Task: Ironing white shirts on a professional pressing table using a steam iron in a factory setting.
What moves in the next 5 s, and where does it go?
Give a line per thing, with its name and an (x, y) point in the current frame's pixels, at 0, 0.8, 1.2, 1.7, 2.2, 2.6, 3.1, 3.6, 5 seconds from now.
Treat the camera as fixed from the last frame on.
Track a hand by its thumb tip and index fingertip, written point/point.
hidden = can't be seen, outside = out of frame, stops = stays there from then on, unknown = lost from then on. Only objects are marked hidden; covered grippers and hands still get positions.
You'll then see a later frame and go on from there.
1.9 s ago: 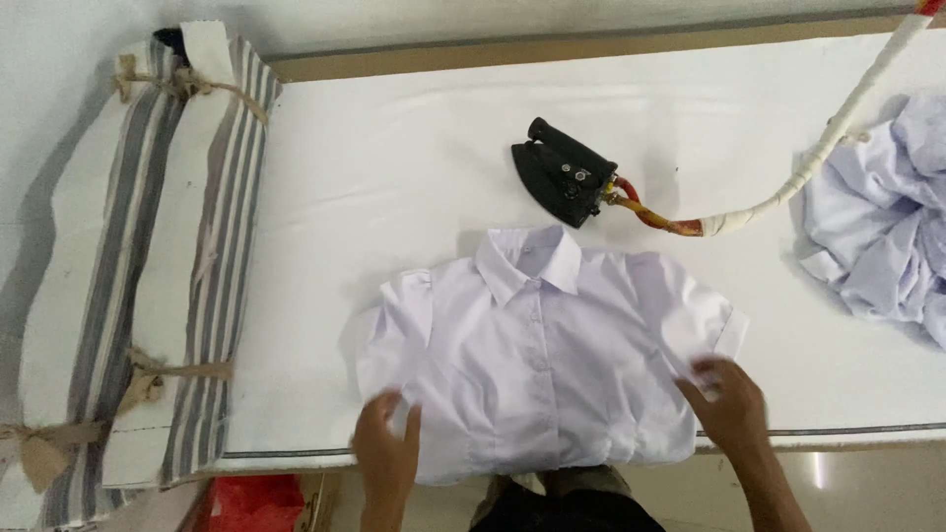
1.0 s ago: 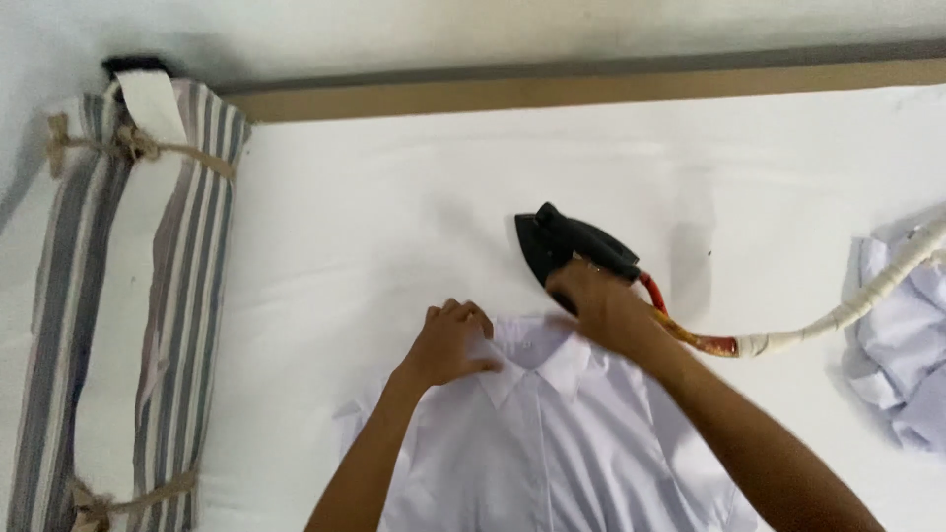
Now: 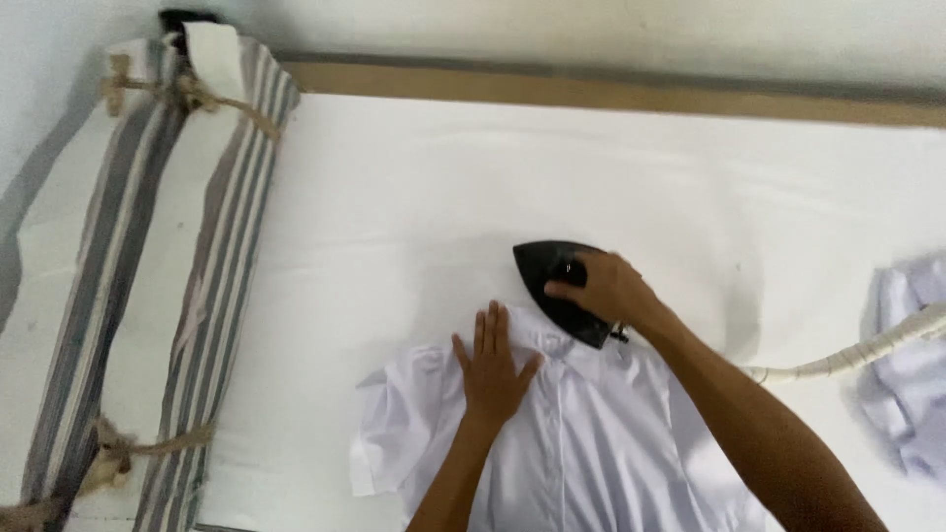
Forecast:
black steam iron: (566, 290) (595, 410) (565, 443) (589, 477) (793, 379) (838, 358) (838, 358) (838, 358) (785, 379)
white short-sleeved collared shirt: (559, 446) (546, 464) (543, 465) (546, 465) (558, 467) (559, 465) (540, 342) (540, 327) (562, 332)
left hand: (537, 348)/(503, 304) (553, 366)/(543, 356) (561, 368)/(537, 356) (564, 365)/(544, 353) (456, 339)/(437, 321) (444, 343)/(427, 344) (430, 210)/(405, 168) (672, 328)/(687, 293) (705, 493)/(706, 467)
right hand: (537, 282)/(571, 278) (586, 419)/(611, 398) (542, 426)/(569, 425) (568, 457)/(596, 450) (782, 322)/(818, 374) (694, 358)/(714, 334) (700, 250)/(743, 208) (669, 481)/(688, 445) (784, 371)/(789, 348)

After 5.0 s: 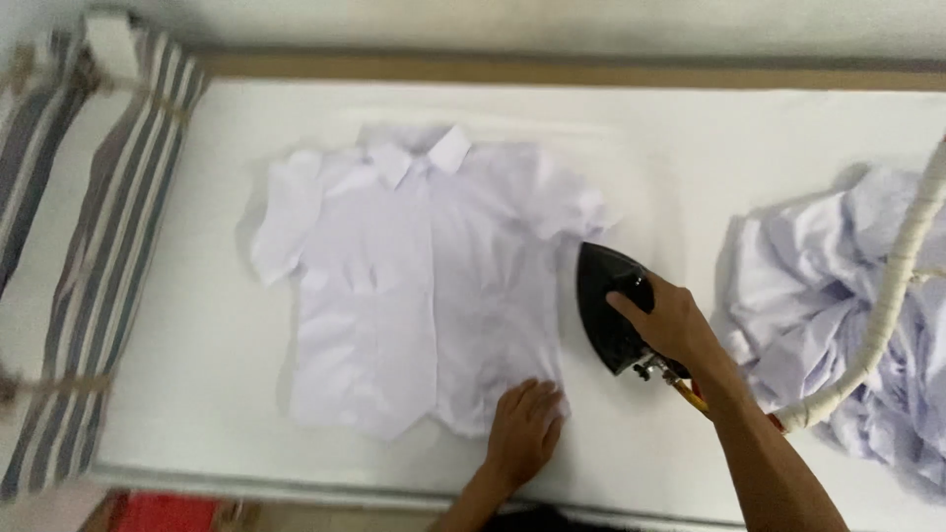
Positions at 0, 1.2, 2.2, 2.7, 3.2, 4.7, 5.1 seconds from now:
black steam iron: (621, 307) (558, 424) (493, 463) (497, 365) (487, 394) (492, 437) (477, 440)
left hand: (559, 421)/(561, 398) (461, 426)/(432, 393) (423, 410)/(421, 428) (481, 468)/(485, 431) (483, 288)/(499, 275) (420, 429)/(425, 411) (424, 420)/(425, 414)
right hand: (608, 295)/(625, 280) (530, 457)/(540, 409) (455, 461)/(488, 425) (473, 329)/(499, 341) (462, 358)/(498, 365) (470, 418)/(503, 428) (455, 402)/(483, 430)

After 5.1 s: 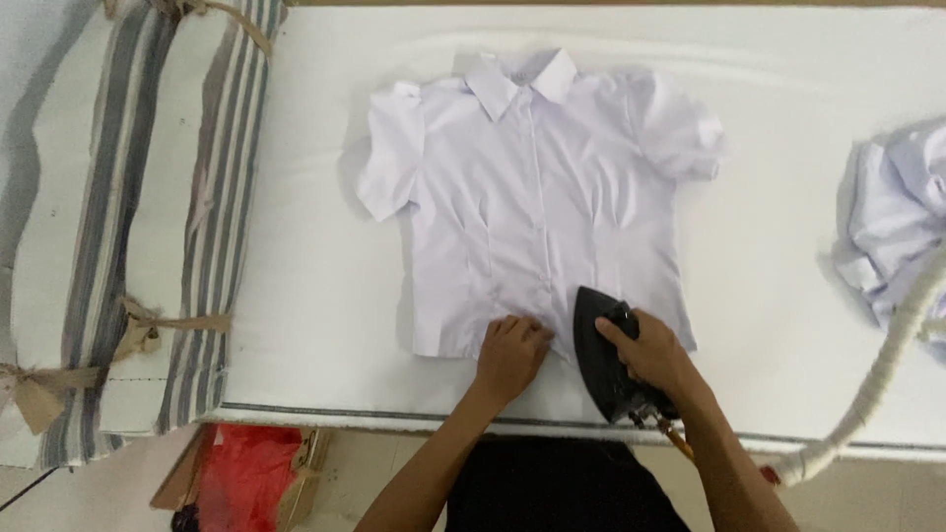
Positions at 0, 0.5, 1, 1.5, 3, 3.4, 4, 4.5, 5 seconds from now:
black steam iron: (615, 355) (604, 297) (549, 242) (551, 288) (459, 347) (430, 264) (430, 324) (482, 272) (487, 275)
left hand: (547, 341)/(545, 336) (538, 338)/(548, 333) (539, 346)/(549, 338) (467, 321)/(449, 309) (422, 200)/(405, 190) (409, 156)/(388, 135) (402, 157)/(380, 134) (506, 173)/(518, 164) (511, 187)/(512, 157)
right hand: (595, 318)/(621, 346) (596, 273)/(610, 268) (525, 193)/(552, 205) (529, 248)/(554, 258) (411, 334)/(439, 339) (400, 219)/(428, 231) (392, 296)/(422, 315) (461, 229)/(490, 240) (464, 231)/(487, 251)

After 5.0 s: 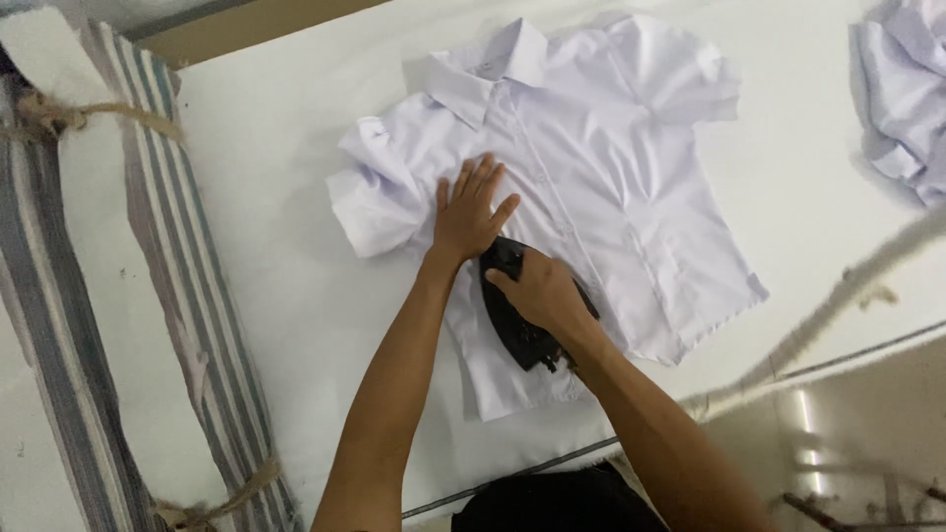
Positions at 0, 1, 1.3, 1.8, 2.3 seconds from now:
black steam iron: (529, 303) (641, 311) (749, 247) (816, 171) (816, 171)
white short-sleeved collared shirt: (562, 222) (562, 222) (562, 222) (569, 230) (599, 436)
left hand: (517, 200)/(502, 165) (492, 314)/(458, 293) (474, 366)/(437, 354) (477, 364)/(465, 373) (454, 444)/(434, 445)
right hand: (492, 271)/(525, 283) (632, 290)/(642, 285) (739, 215)/(760, 220) (731, 255)/(742, 248) (708, 390)/(698, 367)

